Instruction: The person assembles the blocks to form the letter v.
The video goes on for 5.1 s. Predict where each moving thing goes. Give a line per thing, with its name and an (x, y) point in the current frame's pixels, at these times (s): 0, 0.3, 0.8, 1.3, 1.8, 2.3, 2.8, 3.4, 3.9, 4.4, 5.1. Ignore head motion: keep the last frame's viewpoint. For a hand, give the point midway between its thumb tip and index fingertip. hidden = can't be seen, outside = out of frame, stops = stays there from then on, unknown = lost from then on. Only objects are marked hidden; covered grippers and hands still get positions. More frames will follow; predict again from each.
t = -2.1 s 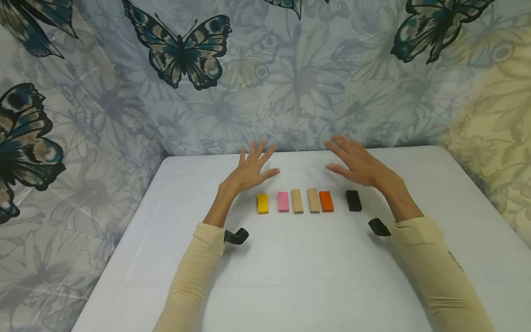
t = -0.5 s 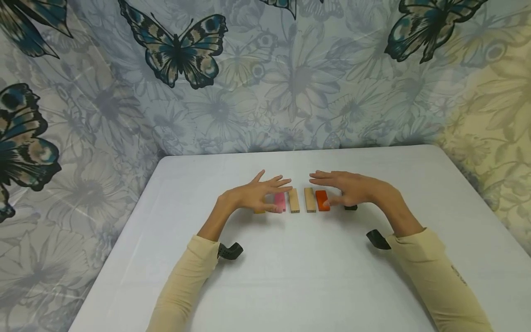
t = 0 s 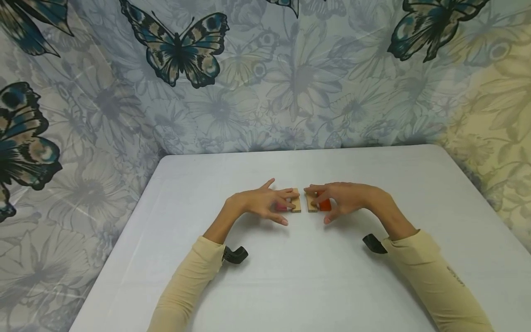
right hand: (324, 214) (324, 215) (322, 216) (322, 217) (322, 217) (322, 215) (322, 214) (322, 210) (326, 199) (332, 205) (333, 203)

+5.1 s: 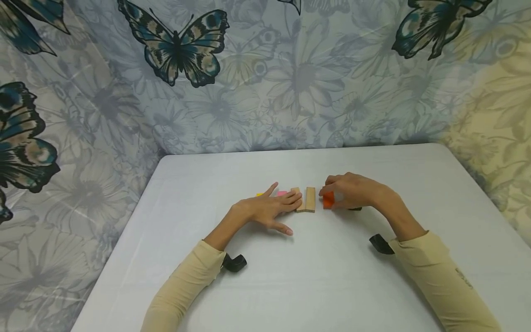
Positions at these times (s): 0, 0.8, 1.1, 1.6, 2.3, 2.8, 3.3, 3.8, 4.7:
orange block: (329, 199) (316, 175) (312, 178) stops
right hand: (335, 203) (322, 179) (318, 182) (319, 185) (319, 187) (325, 183) (345, 189) (362, 206) (362, 206)

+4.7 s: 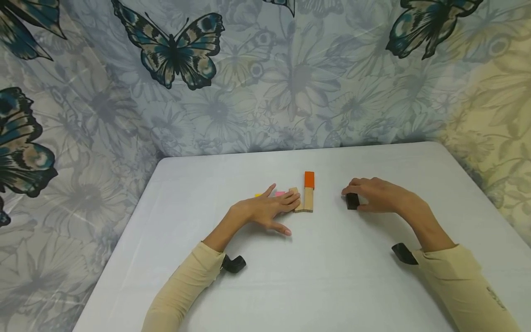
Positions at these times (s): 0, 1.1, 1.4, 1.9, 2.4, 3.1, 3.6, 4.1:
dark brown block: (352, 200) (322, 170) (314, 162) (311, 164) stops
right hand: (359, 205) (330, 173) (320, 165) (319, 166) (319, 167) (319, 169) (322, 166) (320, 183)

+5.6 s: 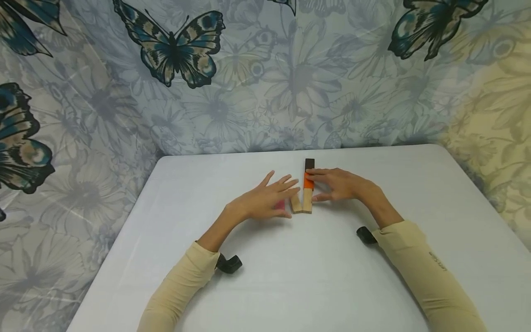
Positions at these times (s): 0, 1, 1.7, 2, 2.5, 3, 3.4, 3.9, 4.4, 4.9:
pink block: (280, 204) (280, 197) (289, 175) (291, 180) stops
left hand: (302, 204) (286, 201) (296, 180) (299, 180) (301, 180) (301, 183) (302, 184) (300, 181) (281, 191) (271, 208)

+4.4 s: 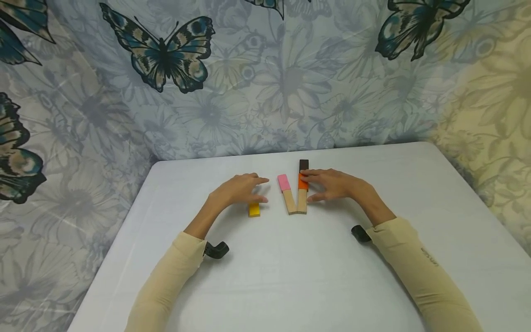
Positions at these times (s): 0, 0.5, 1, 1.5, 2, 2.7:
yellow block: (254, 208) (254, 208) (256, 205) (265, 190) (277, 166) (281, 168)
left hand: (275, 192) (266, 210) (266, 207) (274, 190) (285, 167) (289, 167)

